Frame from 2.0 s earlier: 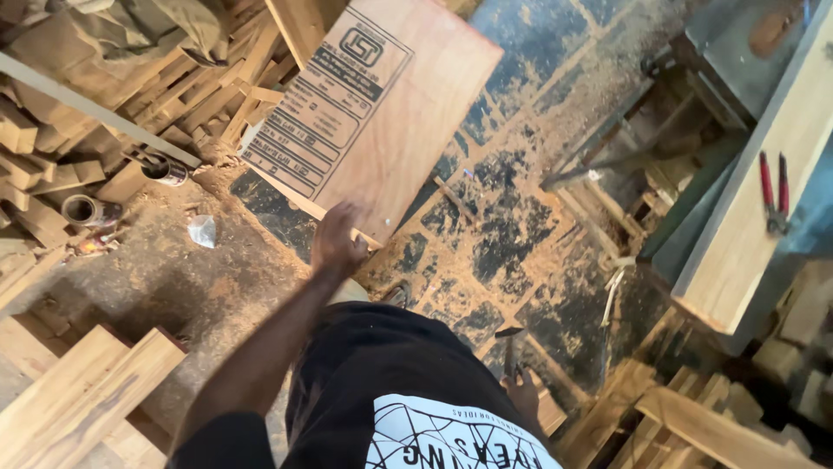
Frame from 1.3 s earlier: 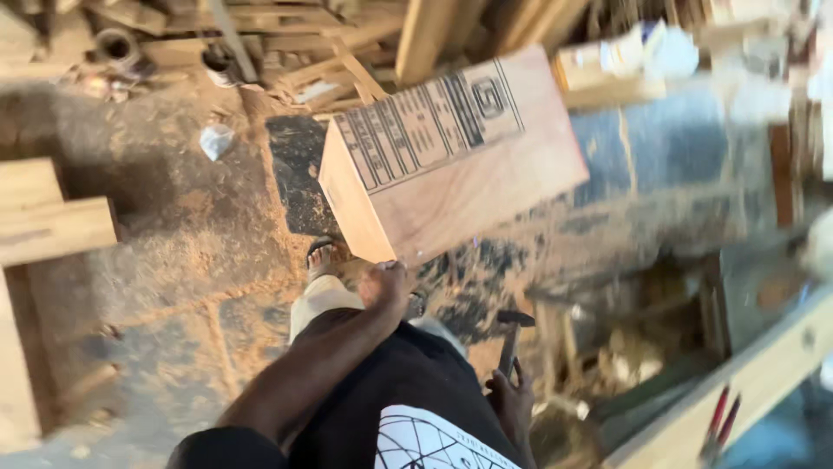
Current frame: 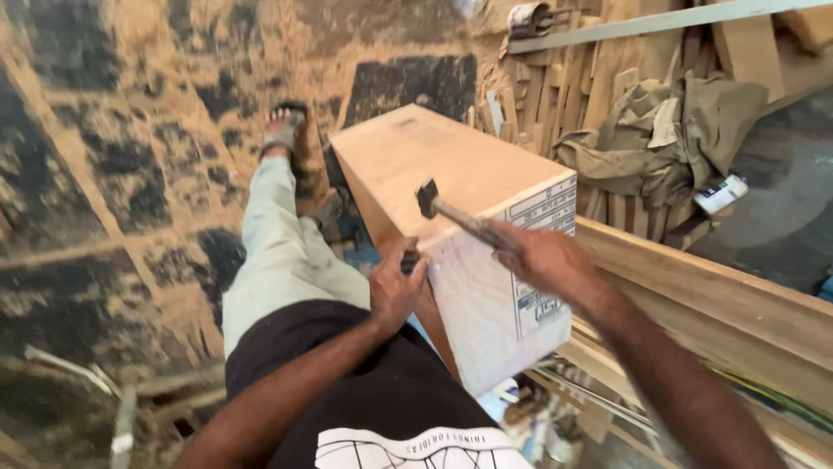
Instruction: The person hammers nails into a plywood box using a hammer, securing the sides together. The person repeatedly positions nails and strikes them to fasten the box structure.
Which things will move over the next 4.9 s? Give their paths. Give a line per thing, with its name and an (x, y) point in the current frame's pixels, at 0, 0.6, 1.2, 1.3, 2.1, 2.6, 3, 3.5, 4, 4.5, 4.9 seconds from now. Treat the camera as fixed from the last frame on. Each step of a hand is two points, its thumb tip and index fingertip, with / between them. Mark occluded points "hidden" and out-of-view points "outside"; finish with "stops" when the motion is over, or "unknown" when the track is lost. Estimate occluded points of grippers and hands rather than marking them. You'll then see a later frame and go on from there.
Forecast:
plywood box with printed stamp: (462, 228) (444, 234) (446, 231) (447, 230) (441, 234) (445, 236) (445, 239) (442, 239) (458, 243) (507, 282) (533, 294)
wooden-handled hammer: (466, 223) (471, 224) (467, 215) (468, 225) (466, 203) (471, 219) (478, 208) (468, 204) (500, 218) (536, 314) (504, 338)
left hand: (424, 262)/(418, 244) (424, 262)/(418, 248) (427, 262)/(419, 246) (429, 263)/(418, 246) (430, 261)/(420, 248) (432, 264)/(419, 247) (432, 265)/(424, 244) (432, 267)/(427, 242) (434, 262)/(434, 237) (438, 263)/(433, 246) (432, 258)/(430, 239)
right hand: (494, 261)/(484, 221) (502, 253)/(488, 217) (500, 251)/(492, 215) (499, 253)/(489, 218) (501, 226)/(491, 201) (508, 248)/(496, 217) (503, 241)/(496, 207) (495, 238)/(489, 200) (517, 260)/(519, 220) (530, 343)/(542, 313) (495, 361)/(504, 335)

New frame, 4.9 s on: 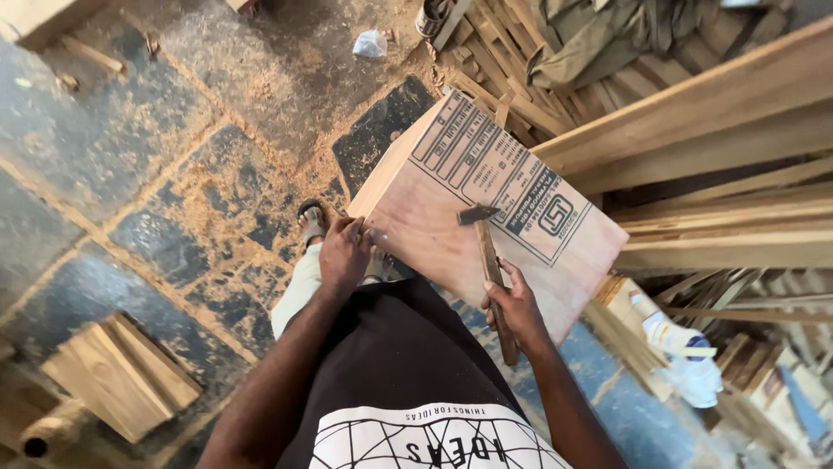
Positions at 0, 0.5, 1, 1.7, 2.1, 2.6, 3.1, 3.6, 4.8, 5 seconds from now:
plywood box with printed stamp: (488, 208) (497, 219) (461, 206) (460, 209) (468, 212) (473, 218) (473, 222) (468, 222) (472, 213) (470, 220)
wooden-handled hammer: (491, 263) (473, 273) (424, 288) (405, 281) (400, 278) (372, 260) (375, 247) (387, 251) (380, 254) (437, 294)
left hand: (368, 233)/(361, 220) (370, 242)/(350, 225) (373, 237)/(369, 205) (370, 237)/(364, 207) (372, 235)/(364, 206) (374, 236)/(366, 206) (375, 237)/(364, 207) stops
right hand: (487, 288)/(497, 262) (464, 290)/(482, 271) (403, 303)/(429, 294) (373, 316)/(412, 300) (372, 314)/(408, 296) (357, 299)/(382, 280) (360, 291)/(382, 276) (366, 305)/(385, 294) (368, 295)/(385, 277) (392, 317)/(407, 307)

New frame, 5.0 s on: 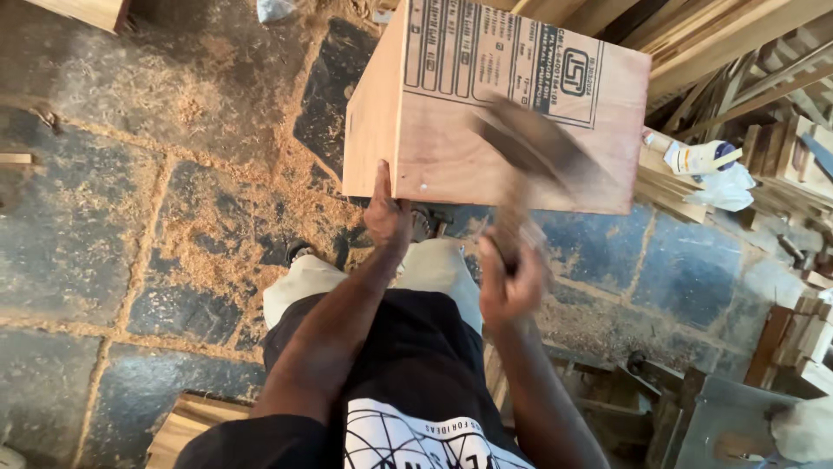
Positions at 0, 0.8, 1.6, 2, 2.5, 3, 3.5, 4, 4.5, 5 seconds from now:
plywood box with printed stamp: (495, 111) (502, 113) (505, 108) (507, 105) (506, 105) (485, 130) (418, 137) (396, 146) (395, 147) (392, 153)
wooden-handled hammer: (515, 195) (443, 200) (460, 195) (465, 186) (479, 181) (493, 166) (498, 152) (502, 142) stops
left hand: (406, 183)/(375, 161) (410, 193)/(378, 168) (407, 200)/(380, 166) (411, 211)/(391, 181) (392, 209)/(389, 190) (426, 197)/(389, 183) (417, 198)/(388, 195) (415, 195)/(375, 176) (418, 195)/(365, 181) (415, 194)/(364, 184)
right hand: (479, 243)/(490, 225) (443, 241)/(452, 212) (459, 238)/(473, 211) (465, 234)/(479, 201) (496, 218)/(502, 182) (514, 202)/(508, 161) (524, 185)/(515, 145) (528, 176)/(519, 135) stops

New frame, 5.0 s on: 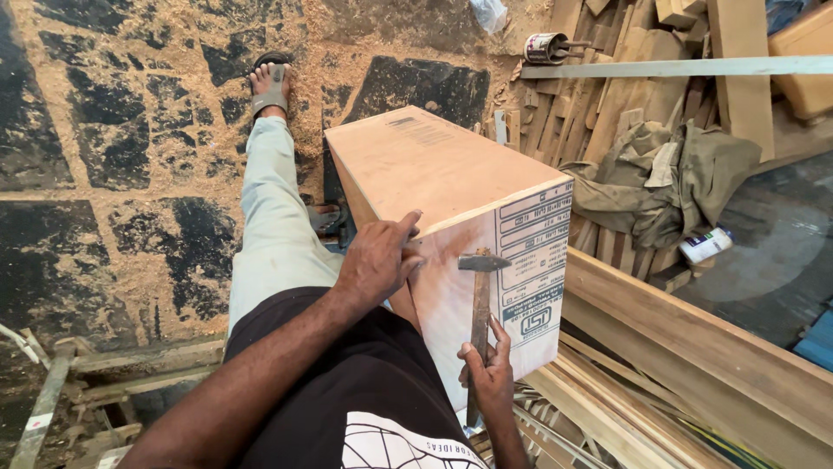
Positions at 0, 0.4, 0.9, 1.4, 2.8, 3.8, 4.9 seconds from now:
plywood box with printed stamp: (456, 231) (453, 232) (441, 228) (442, 229) (478, 265) (513, 295) (488, 294)
wooden-handled hammer: (480, 309) (491, 283) (451, 187) (442, 221) (486, 329) (475, 334) (460, 323)
left hand: (420, 263)/(417, 213) (411, 266)/(381, 238) (431, 271)/(421, 263) (432, 275)/(423, 266) (399, 227)/(400, 237) (417, 246)/(417, 219) (538, 182)/(559, 160)
right hand: (466, 347)/(491, 318) (486, 330)/(509, 294) (488, 237)/(485, 199) (481, 214)/(473, 193) (481, 362)/(493, 336) (472, 359)/(477, 337) (455, 346)/(458, 328)

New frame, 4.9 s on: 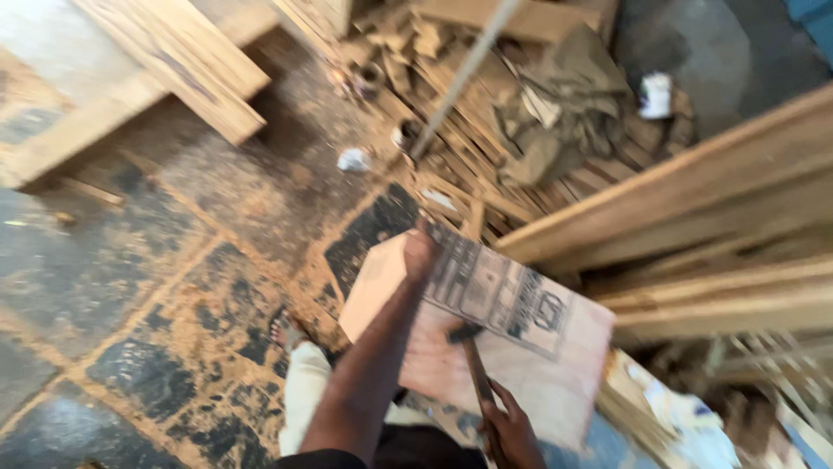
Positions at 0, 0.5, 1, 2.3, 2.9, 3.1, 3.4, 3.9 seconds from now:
plywood box with printed stamp: (482, 332) (473, 311) (476, 317) (504, 336) stops
wooden-handled hammer: (478, 374) (474, 364) (471, 355) (477, 415) (392, 431) (377, 426) (392, 433) (390, 427)
left hand: (430, 238)/(425, 215) (421, 235)/(417, 227) (422, 267)/(410, 263) (373, 364)/(354, 346) stops

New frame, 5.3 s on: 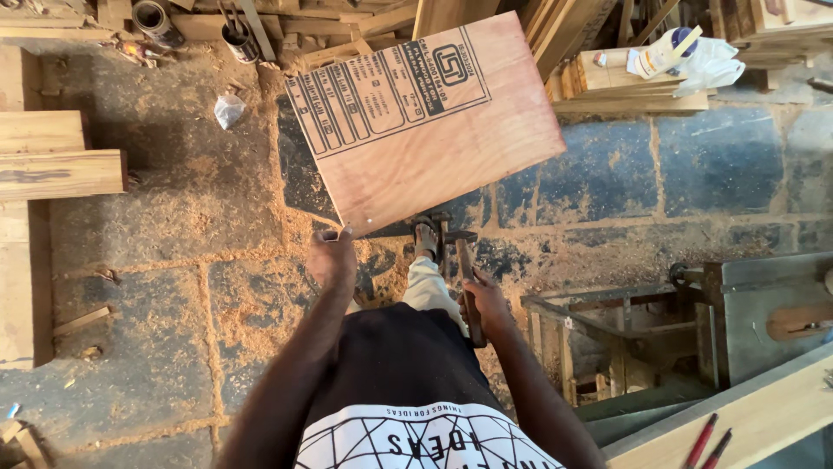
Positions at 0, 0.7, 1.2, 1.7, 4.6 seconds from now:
plywood box with printed stamp: (423, 120) (414, 133) (414, 130) (410, 119) (443, 125)
wooden-handled hammer: (466, 274) (487, 302) (505, 353) (571, 356) hidden
left hand: (347, 230)/(337, 237) (367, 241)/(332, 213) (370, 226)/(333, 204) (356, 285)/(350, 285) (387, 230)/(386, 225)
right hand: (467, 281)/(475, 268) (487, 311)/(490, 296) (499, 363)/(508, 348) (536, 382)/(575, 366) unknown

